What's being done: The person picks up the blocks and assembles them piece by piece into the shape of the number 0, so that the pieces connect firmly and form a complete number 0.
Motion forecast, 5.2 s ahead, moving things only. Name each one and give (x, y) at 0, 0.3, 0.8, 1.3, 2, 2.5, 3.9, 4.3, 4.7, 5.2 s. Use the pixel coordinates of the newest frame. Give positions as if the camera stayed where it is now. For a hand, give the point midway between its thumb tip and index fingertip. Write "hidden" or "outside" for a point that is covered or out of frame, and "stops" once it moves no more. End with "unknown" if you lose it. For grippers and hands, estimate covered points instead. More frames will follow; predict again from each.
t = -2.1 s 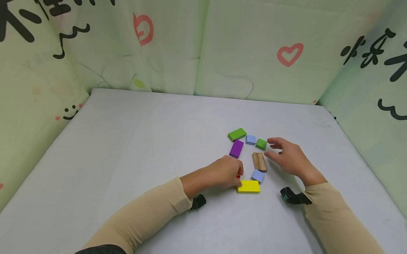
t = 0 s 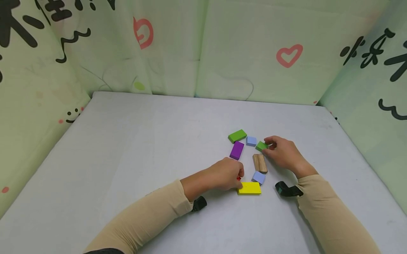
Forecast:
small green square block: (261, 146) (262, 146) (262, 146) (259, 146) (256, 144) (252, 146) (254, 147) stops
right hand: (267, 145) (267, 144) (265, 144) (263, 143) (260, 142) (257, 142) (258, 144) stops

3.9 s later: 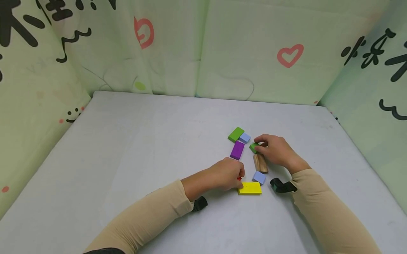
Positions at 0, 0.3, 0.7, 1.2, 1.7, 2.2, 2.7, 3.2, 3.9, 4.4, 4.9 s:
right hand: (259, 144) (259, 145) (259, 146) (260, 146) (260, 147) (263, 145) (263, 152) (263, 158) (262, 163) stops

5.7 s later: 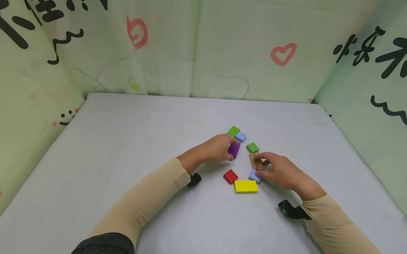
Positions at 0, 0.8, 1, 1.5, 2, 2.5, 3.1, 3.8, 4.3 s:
purple rectangular block: (234, 149) (234, 150) (233, 152) (230, 154) (228, 156) (227, 158) stops
left hand: (241, 151) (240, 149) (239, 151) (236, 154) (234, 156) (233, 158) (232, 160) stops

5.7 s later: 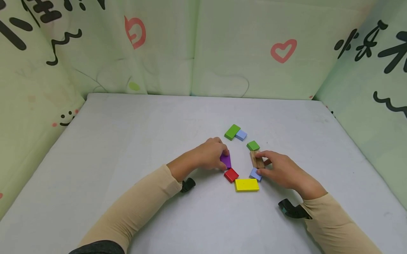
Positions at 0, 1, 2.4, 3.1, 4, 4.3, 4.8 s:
long green block: (232, 131) (232, 131) (232, 131) (232, 131) (232, 131) (236, 123) (234, 123)
left hand: (232, 162) (233, 166) (248, 147) (244, 144) (250, 137) stops

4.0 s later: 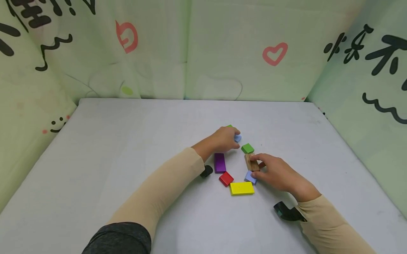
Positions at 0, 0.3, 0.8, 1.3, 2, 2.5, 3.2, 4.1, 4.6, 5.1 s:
light blue square block: (237, 138) (238, 139) (239, 141) (237, 144) (234, 147) (231, 148) (230, 148) (227, 146) (222, 145) (221, 147)
left hand: (244, 139) (245, 139) (245, 139) (244, 142) (241, 146) (239, 146) (237, 147) (234, 146) (229, 145) (228, 145)

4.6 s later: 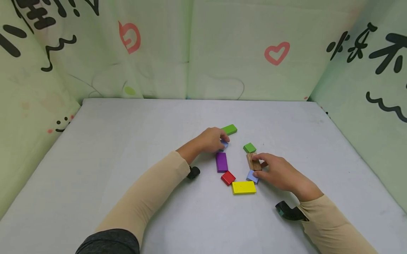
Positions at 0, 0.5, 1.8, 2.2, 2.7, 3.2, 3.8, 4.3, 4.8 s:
left hand: (231, 144) (230, 145) (229, 146) (229, 146) (229, 146) (231, 142) (232, 133) stops

